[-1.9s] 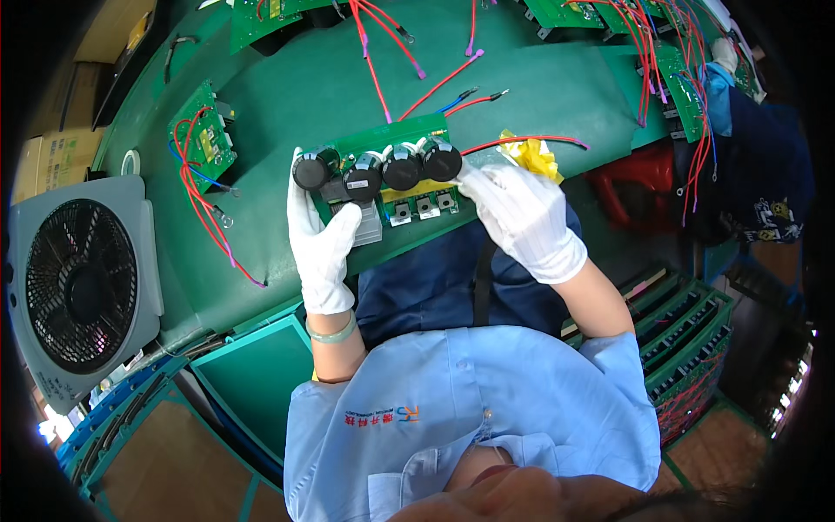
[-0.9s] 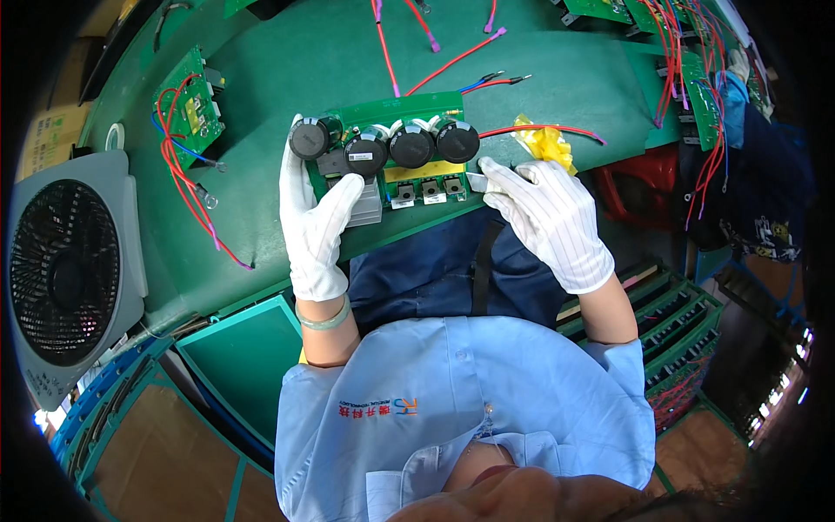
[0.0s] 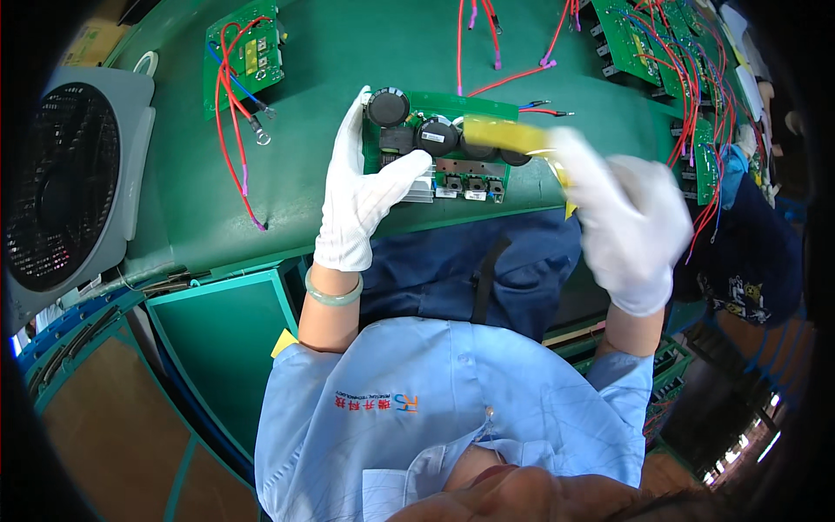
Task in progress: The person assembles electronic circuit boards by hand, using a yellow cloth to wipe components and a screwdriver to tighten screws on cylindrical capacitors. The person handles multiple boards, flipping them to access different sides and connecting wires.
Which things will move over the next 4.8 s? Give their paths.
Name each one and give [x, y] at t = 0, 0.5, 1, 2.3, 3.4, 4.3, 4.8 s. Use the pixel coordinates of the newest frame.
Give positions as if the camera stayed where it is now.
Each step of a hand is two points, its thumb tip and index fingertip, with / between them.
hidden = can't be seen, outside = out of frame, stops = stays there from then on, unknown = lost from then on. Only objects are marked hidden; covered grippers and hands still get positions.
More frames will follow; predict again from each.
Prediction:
strip of yellow tape: [506, 136] [570, 198] hidden hidden hidden hidden hidden
small flat metal blade: hidden hidden hidden [566, 185] [442, 207] [436, 206] [434, 207]
left hand: [425, 160]/[366, 98] [418, 142]/[363, 100] [413, 152]/[356, 102] [420, 152]/[359, 100] [339, 131]/[354, 109] [358, 138]/[351, 108] [336, 132]/[354, 111]
right hand: [579, 195]/[564, 146] [584, 222]/[586, 191] [516, 226]/[576, 148] [528, 173]/[545, 142] [455, 227]/[467, 203] [442, 226]/[459, 204] [443, 226]/[460, 208]

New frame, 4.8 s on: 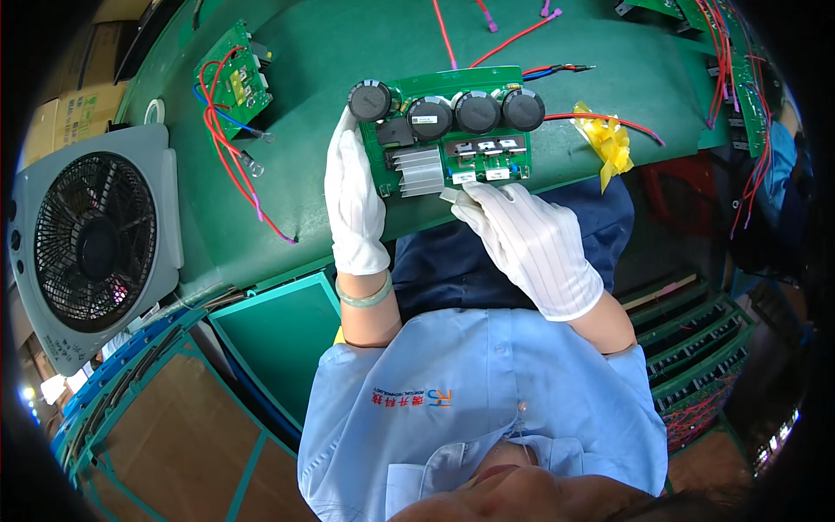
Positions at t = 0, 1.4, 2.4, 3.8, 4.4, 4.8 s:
small flat metal blade: [453, 196] [450, 193] [478, 225] [547, 179] stops
left hand: [336, 140]/[355, 111] [345, 135]/[359, 108] [347, 136]/[351, 112] [433, 172]/[362, 102] [427, 177]/[358, 105] [417, 168]/[359, 109]
right hand: [466, 215]/[481, 193] [462, 212]/[481, 195] [496, 244]/[504, 222] [579, 199]/[562, 163] [576, 201]/[558, 163] [573, 204]/[561, 162]

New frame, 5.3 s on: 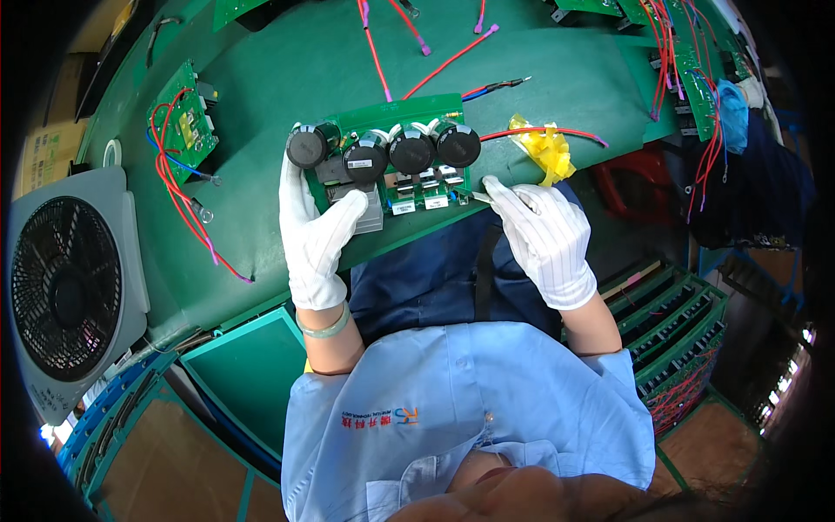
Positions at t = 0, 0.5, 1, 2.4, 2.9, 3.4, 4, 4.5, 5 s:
small flat metal blade: [483, 197] [485, 192] [493, 191] [488, 190] [488, 195] [474, 189] [472, 187] [446, 199] [442, 202]
left hand: [363, 196]/[298, 143] [366, 192]/[304, 140] [371, 194]/[305, 137] [376, 206]/[304, 139] [379, 203]/[303, 136] [382, 195]/[305, 135] [383, 195]/[306, 134] [383, 199]/[302, 138] [382, 203]/[302, 139]
right hand: [515, 216]/[496, 181] [517, 209]/[498, 178] [531, 208]/[506, 174] [520, 204]/[494, 177] [523, 207]/[493, 179] [514, 203]/[481, 170] [524, 198]/[483, 169] [489, 218]/[465, 187] [488, 220]/[462, 187]

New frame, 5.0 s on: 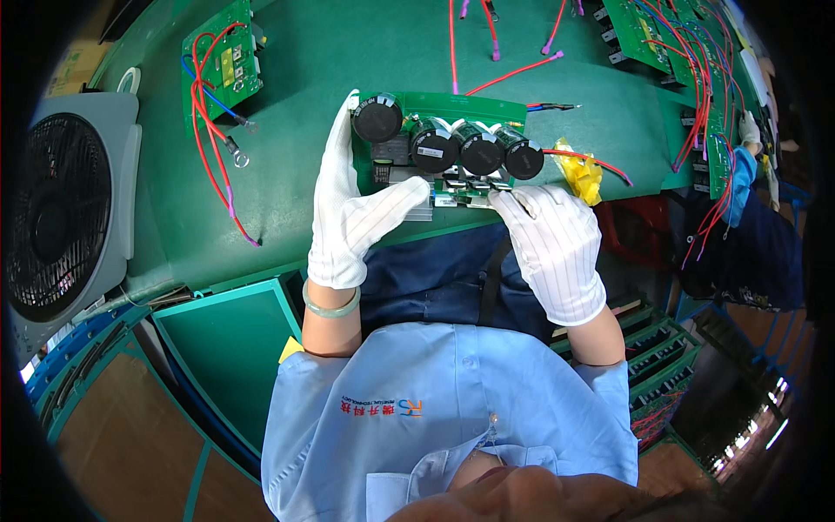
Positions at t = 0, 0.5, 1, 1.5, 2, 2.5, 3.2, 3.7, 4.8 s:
green circuit board with four large black capacitors: [444, 154] [443, 154] [440, 152] [438, 156] [438, 166] [472, 239] [435, 231] [430, 223] [433, 150]
small flat metal blade: [480, 202] [493, 211] [608, 218] [481, 262] [572, 233] hidden hidden hidden [554, 222]
left hand: [426, 190]/[353, 106] [423, 187]/[354, 105] [418, 177]/[352, 104] [414, 193]/[344, 107] [425, 224]/[341, 107] [412, 254]/[421, 236] [360, 247]/[372, 235] [362, 207]/[347, 176] [390, 161]/[365, 114]
right hand: [519, 229]/[504, 193] [533, 235]/[518, 195] [609, 243]/[618, 223] [495, 252]/[485, 232] [543, 217]/[557, 171] [544, 248]/[529, 226] [511, 260]/[487, 236] [517, 218]/[516, 190] [533, 199]/[531, 176]

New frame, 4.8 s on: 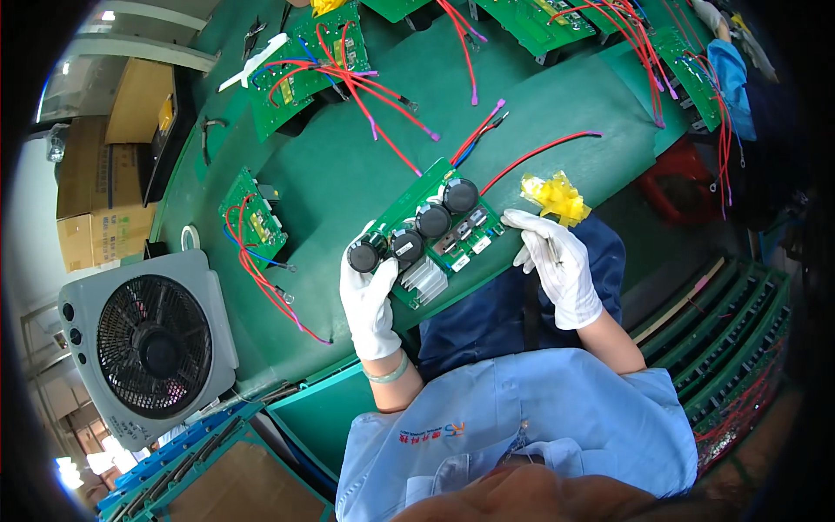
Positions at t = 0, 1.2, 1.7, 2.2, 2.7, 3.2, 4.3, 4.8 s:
small flat metal blade: [553, 251] [466, 307] [464, 309] [489, 317] [511, 233] [490, 223] [484, 227] [476, 229]
left hand: [393, 262]/[369, 227] [391, 263]/[366, 230] [395, 261]/[367, 226] [395, 254]/[369, 217] [388, 246]/[366, 214] [398, 252]/[367, 210] [388, 254]/[361, 212] [381, 253]/[353, 213]
right hand: [526, 238]/[515, 220] [482, 290]/[473, 257] [481, 291]/[467, 258] [484, 293]/[460, 257] [525, 245]/[513, 219] [522, 236]/[494, 210] [518, 247]/[495, 216] [497, 243]/[488, 213]

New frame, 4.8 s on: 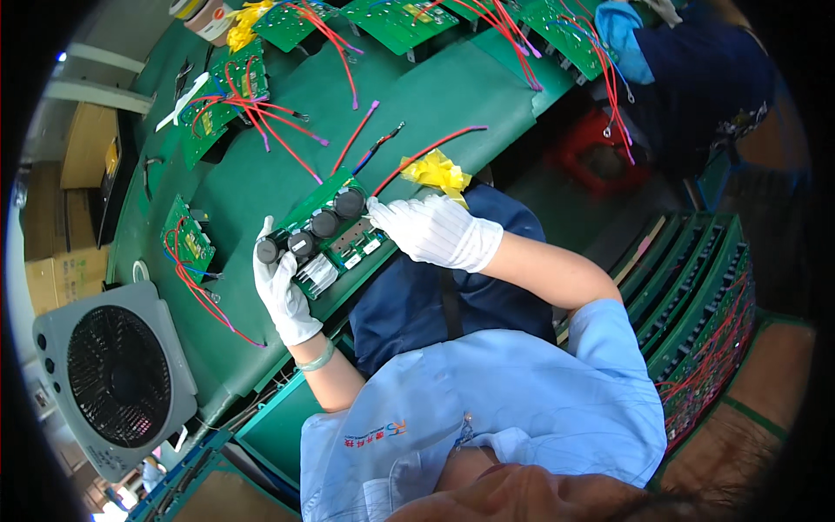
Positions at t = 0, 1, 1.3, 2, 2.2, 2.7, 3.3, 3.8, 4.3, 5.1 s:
small flat metal blade: [368, 217] [367, 216] [367, 218] [369, 215] [370, 216] [371, 214] [374, 218] [396, 225] [404, 211] [420, 187]
left hand: [290, 251]/[268, 223] [284, 251]/[262, 224] [288, 251]/[265, 222] [291, 252]/[270, 224] [293, 254]/[270, 225] [294, 253]/[269, 225] [293, 252]/[270, 225] [295, 248]/[270, 220] [297, 245]/[275, 220] [286, 276]/[267, 247]
right hand: [391, 226]/[376, 200] [387, 225]/[376, 202] [392, 225]/[376, 202] [405, 227]/[375, 198] [404, 227]/[376, 201] [404, 224]/[384, 201] [406, 228]/[384, 207] [409, 231]/[388, 211] [404, 229]/[388, 182] [398, 214]/[382, 189]

